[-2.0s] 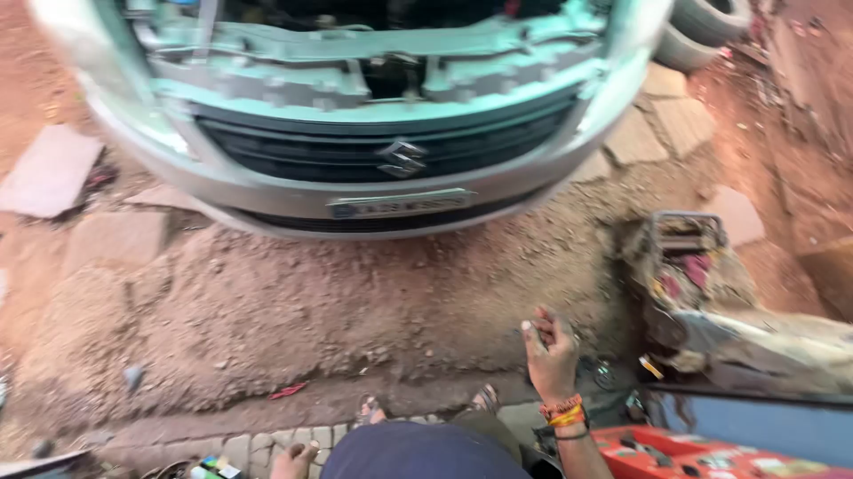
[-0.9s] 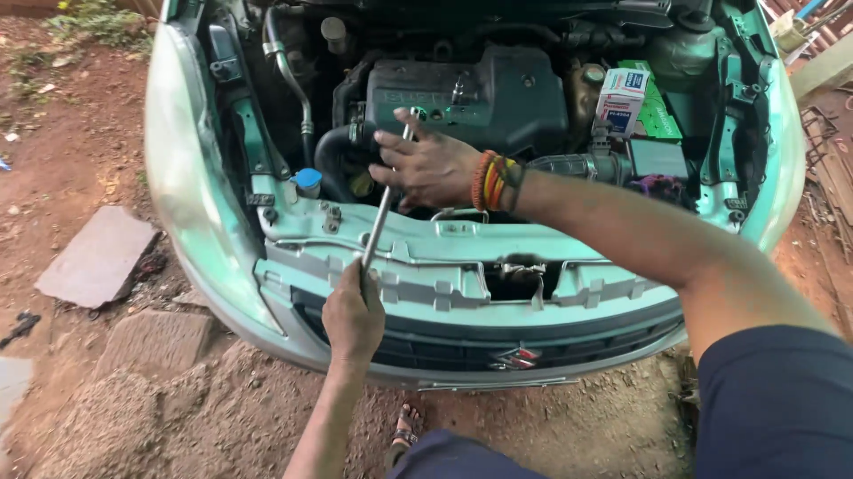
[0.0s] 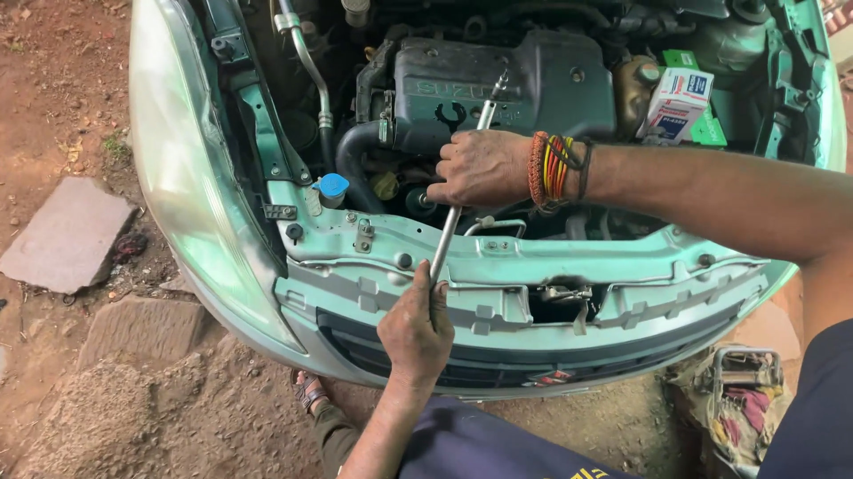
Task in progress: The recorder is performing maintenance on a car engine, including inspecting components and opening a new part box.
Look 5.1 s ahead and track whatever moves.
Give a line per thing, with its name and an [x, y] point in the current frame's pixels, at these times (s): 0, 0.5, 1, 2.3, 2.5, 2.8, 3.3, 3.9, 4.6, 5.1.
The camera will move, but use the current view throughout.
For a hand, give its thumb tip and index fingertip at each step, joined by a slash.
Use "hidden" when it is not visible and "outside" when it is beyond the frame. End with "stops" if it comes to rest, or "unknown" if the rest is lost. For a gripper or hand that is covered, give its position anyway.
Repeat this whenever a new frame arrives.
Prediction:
steel sliding T-handle wrench: [456, 206] [445, 204] [463, 194] [491, 215] [496, 218] [478, 197] [444, 204] [446, 232] [422, 195] [429, 205]
steel socket extension bar: hidden hidden [442, 191] [465, 212] hidden hidden hidden hidden [415, 185] [424, 197]
large steel socket: hidden hidden [427, 186] hidden hidden hidden hidden hidden [410, 178] [422, 188]
round black oil filter cap: [420, 202] [423, 195] [427, 188] [448, 203] [449, 198] [450, 190] [431, 200] [439, 202] [409, 175] [423, 185]
left hand: [442, 286]/[424, 263] [407, 269]/[400, 260] [314, 257]/[328, 254] [579, 110]/[572, 127] [575, 113]/[554, 73] [476, 292]/[449, 241] [367, 273]/[376, 265] [390, 80]/[404, 95] [366, 220]/[348, 181] [312, 221]/[317, 207]
right hand: [453, 207]/[453, 187] [447, 211]/[441, 189] [483, 199]/[491, 189] [454, 206]/[511, 168] [461, 210]/[542, 180] [454, 186]/[456, 137] [469, 197]/[495, 146] [468, 303]/[479, 313] [363, 198]/[333, 234] [489, 198]/[530, 184]

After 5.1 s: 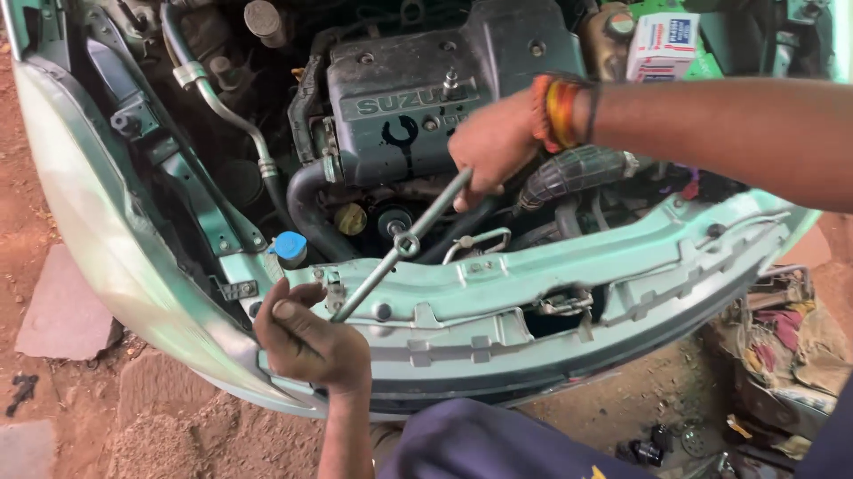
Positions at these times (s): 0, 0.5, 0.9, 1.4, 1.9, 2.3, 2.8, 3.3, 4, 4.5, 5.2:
steel sliding T-handle wrench: [405, 245] [441, 281] [429, 221] [415, 241] [441, 254] [442, 254] [458, 255] [484, 269] [484, 250] [528, 251] [458, 216]
steel socket extension bar: [399, 234] [430, 271] [421, 257] [407, 238] [425, 237] [424, 221] [441, 209] [456, 218] [451, 201] [449, 210] [423, 200]
large steel socket: [393, 225] [422, 253] [413, 245] [400, 233] [407, 219] [403, 192] [417, 166] [427, 165] [425, 150] [421, 166] [397, 193]
round black oil filter cap: [393, 221] [418, 249] [409, 240] [397, 227] [404, 216] [402, 194] [415, 169] [425, 167] [423, 154] [419, 168] [405, 186]
left hand: [284, 303]/[286, 280] [494, 148]/[518, 106] [430, 232]/[391, 158] [321, 291]/[307, 267] [268, 298]/[297, 262] [282, 286]/[288, 269] [248, 308]/[239, 268] [239, 294]/[296, 289] [243, 259]/[272, 225] [233, 246]/[269, 230] [325, 201]/[324, 187]
right hand: [467, 211]/[508, 183] [389, 378]/[383, 407] [346, 297]/[327, 286] [459, 217]/[455, 162] [502, 244]/[538, 237] [468, 205]/[513, 199] [500, 169]/[537, 178] [523, 175]/[555, 182] [526, 181]/[561, 206] [539, 177]/[565, 201] [528, 219]/[584, 173]

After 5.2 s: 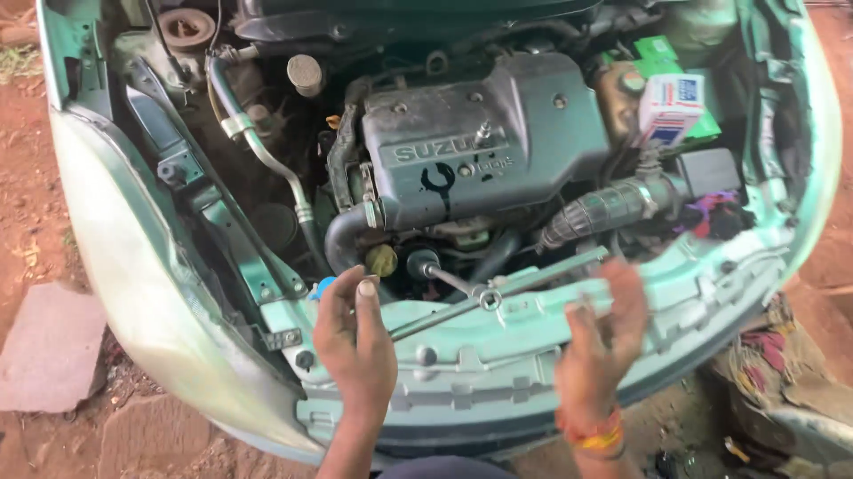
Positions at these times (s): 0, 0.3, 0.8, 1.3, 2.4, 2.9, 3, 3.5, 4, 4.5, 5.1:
steel sliding T-handle wrench: [488, 297] [501, 295] [551, 345] [692, 401] [761, 374] [655, 294] [628, 301] [587, 368] [762, 382] [719, 403] [609, 389]
steel socket extension bar: [454, 281] [457, 287] [476, 289] [568, 350] [617, 355] [557, 275] [537, 297] [465, 390] [315, 92] outside hidden
large steel socket: [424, 265] [424, 265] hidden hidden outside outside stops
left hand: [363, 282]/[360, 268] [381, 310]/[403, 294] [453, 270]/[448, 264] [431, 302]/[429, 282] [381, 16]/outside [503, 285]/[513, 239] [508, 325]/[500, 314] [474, 401]/[457, 383] [312, 107]/[305, 108] outside [304, 34]/[294, 2]
right hand: [557, 302]/[608, 259] [471, 284]/[491, 260] [531, 321]/[550, 289] [686, 381]/[675, 349] [725, 411]/[724, 380] [643, 293]/[638, 245] [626, 296]/[604, 251] [589, 355]/[566, 364] [779, 361]/[753, 368] [704, 409]/[680, 401] [593, 389]/[589, 375]

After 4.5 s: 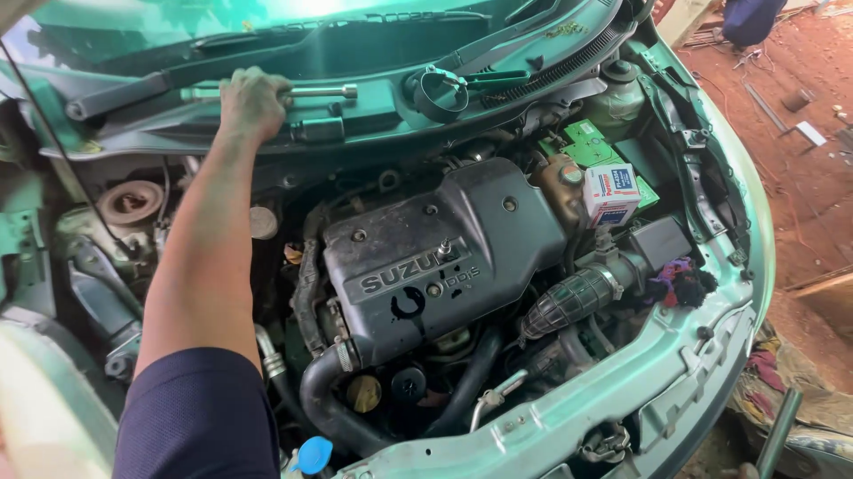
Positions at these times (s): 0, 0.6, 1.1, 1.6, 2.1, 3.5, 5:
steel sliding T-handle wrench: [780, 432] outside outside outside outside outside outside
steel socket extension bar: [271, 92] hidden hidden hidden hidden [308, 94] [308, 94]
round black oil filter cap: [408, 385] [408, 385] [408, 385] [408, 385] [425, 410] stops
left hand: [290, 93]/[293, 83] [279, 259]/[262, 237] outside outside outside outside outside
right hand: [768, 441]/[740, 437] outside/[666, 474] outside [476, 474]/[482, 442] [420, 440]/[427, 390] [517, 403]/[520, 390] outside

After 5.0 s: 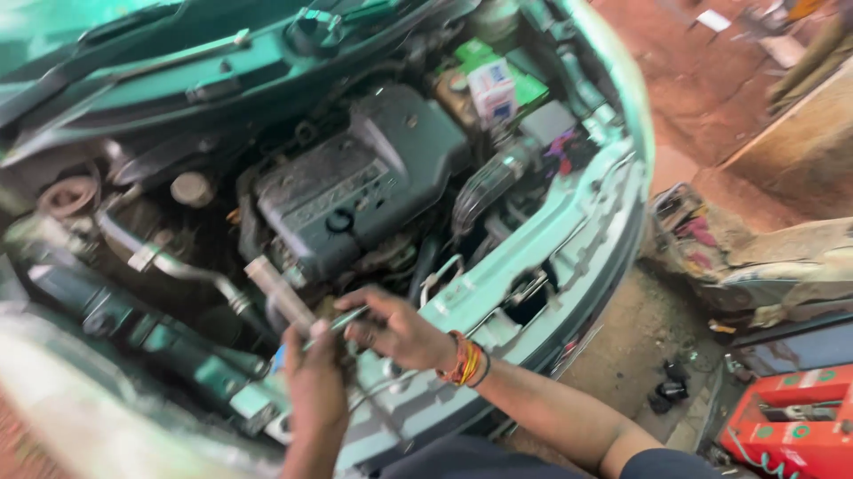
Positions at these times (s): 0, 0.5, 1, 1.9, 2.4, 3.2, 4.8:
steel sliding T-handle wrench: [320, 339] hidden hidden [354, 468] outside outside hidden
white and blue Purolator filter box: [492, 92] [487, 85] [400, 162] [380, 372] [336, 402] [321, 469] hidden
right hand: [354, 327]/[351, 302] [475, 105]/[511, 75] [435, 175]/[447, 113] [433, 391]/[397, 318] [448, 410]/[436, 390] outside outside

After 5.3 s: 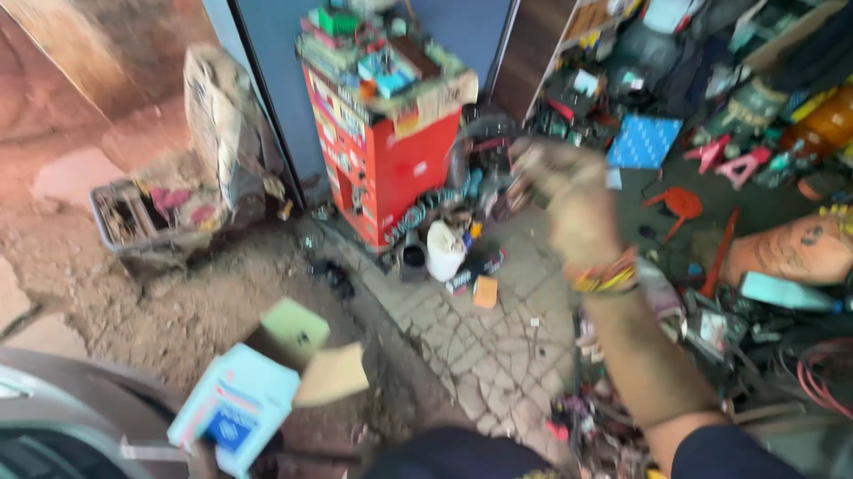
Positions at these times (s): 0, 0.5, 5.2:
white and blue Purolator filter box: [247, 397] [211, 370] hidden
black rubber O-ring: [482, 160] [477, 87] hidden
left hand: [178, 470]/[223, 423] [177, 396]/[220, 368] unknown
right hand: [526, 161]/[517, 159] [503, 94]/[503, 89] outside

